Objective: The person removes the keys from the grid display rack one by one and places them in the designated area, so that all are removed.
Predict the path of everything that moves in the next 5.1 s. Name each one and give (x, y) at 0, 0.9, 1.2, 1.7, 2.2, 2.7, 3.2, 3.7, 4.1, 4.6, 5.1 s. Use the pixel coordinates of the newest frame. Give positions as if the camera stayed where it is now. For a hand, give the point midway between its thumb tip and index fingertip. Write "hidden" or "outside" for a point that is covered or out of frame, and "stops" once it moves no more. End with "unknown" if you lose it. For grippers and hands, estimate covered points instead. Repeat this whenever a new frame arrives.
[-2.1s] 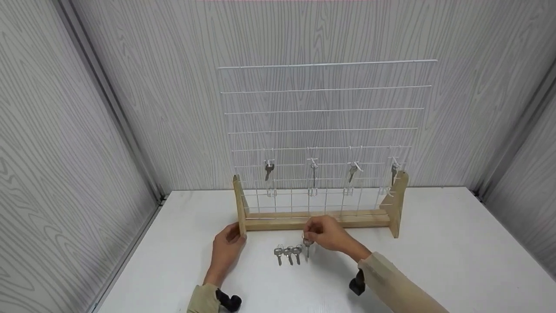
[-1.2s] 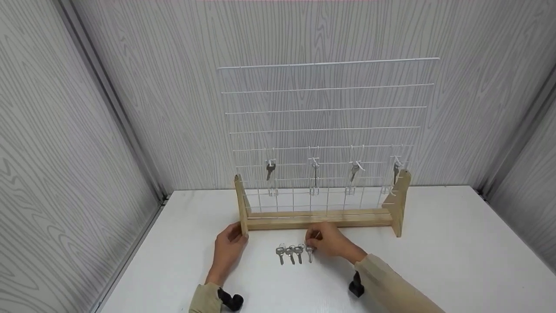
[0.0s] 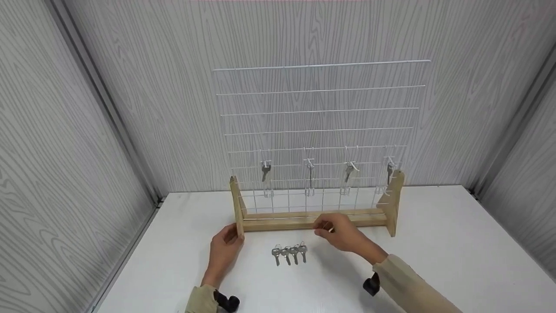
silver key with ring: (389, 172) (389, 172) (389, 172) (389, 172) (389, 172) (392, 171) (393, 171) (395, 171) (397, 173) (397, 177) (388, 185)
right hand: (310, 227) (360, 185) (378, 163) (392, 153) (390, 160) (393, 162) (394, 161) (395, 160) (394, 162) (397, 166) (387, 174)

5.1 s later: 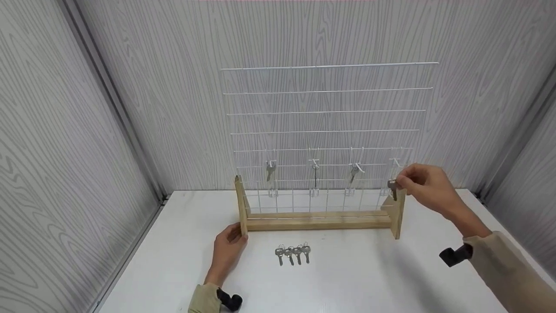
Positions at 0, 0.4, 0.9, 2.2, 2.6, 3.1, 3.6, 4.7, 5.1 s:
silver key with ring: (393, 188) (377, 196) (358, 208) (325, 234) (320, 241) (317, 247) (316, 251) stops
right hand: (392, 176) (377, 186) (358, 197) (325, 222) (320, 229) (316, 236) (315, 240) (315, 237) (316, 227)

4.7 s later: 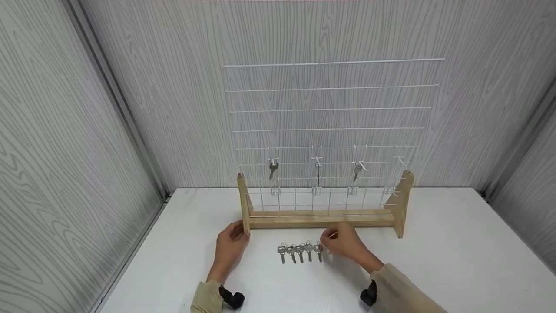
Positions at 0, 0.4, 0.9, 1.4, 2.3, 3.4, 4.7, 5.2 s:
silver key with ring: (357, 171) (357, 171) (357, 171) (357, 171) (357, 171) (359, 172) (364, 176) (367, 178)
right hand: (317, 235) (319, 225) (328, 209) (344, 191) (361, 163) (359, 161) (363, 164) (364, 166)

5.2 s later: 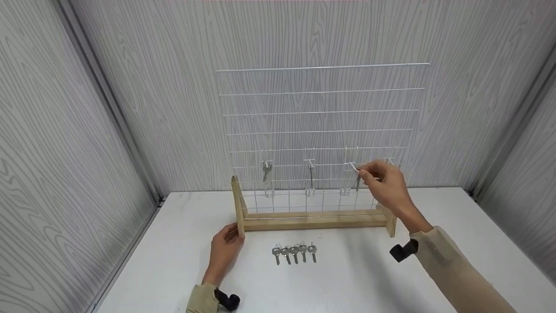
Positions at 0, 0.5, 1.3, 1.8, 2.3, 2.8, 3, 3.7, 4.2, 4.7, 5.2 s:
silver key with ring: (359, 179) (359, 181) (359, 188) (348, 199) (334, 215) (329, 226) (326, 229) (323, 239) (321, 247) (321, 249) (322, 251)
right hand: (356, 168) (357, 170) (358, 177) (346, 188) (331, 204) (324, 214) (321, 217) (319, 227) (316, 234) (316, 235) (316, 239)

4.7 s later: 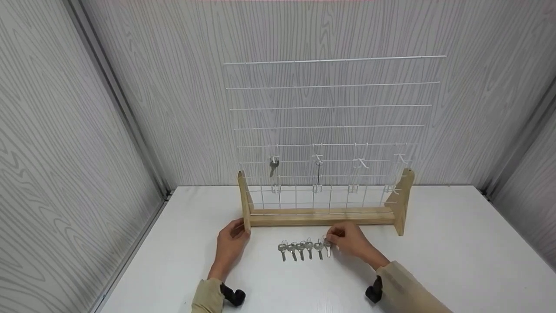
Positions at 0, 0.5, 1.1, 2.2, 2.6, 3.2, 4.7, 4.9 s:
right hand: (323, 232) (323, 236) (324, 235) (328, 207) (327, 190) (322, 174) (322, 161) (322, 161)

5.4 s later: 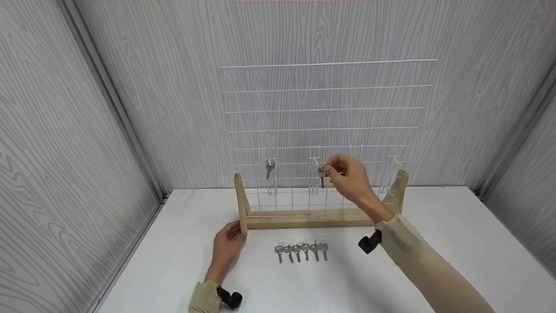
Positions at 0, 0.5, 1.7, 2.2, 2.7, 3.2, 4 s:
silver key with ring: (322, 176) (324, 180) (331, 207) (332, 217) (333, 227) (333, 237) (332, 247)
right hand: (320, 164) (325, 167) (331, 194) (332, 204) (331, 214) (331, 224) (331, 233)

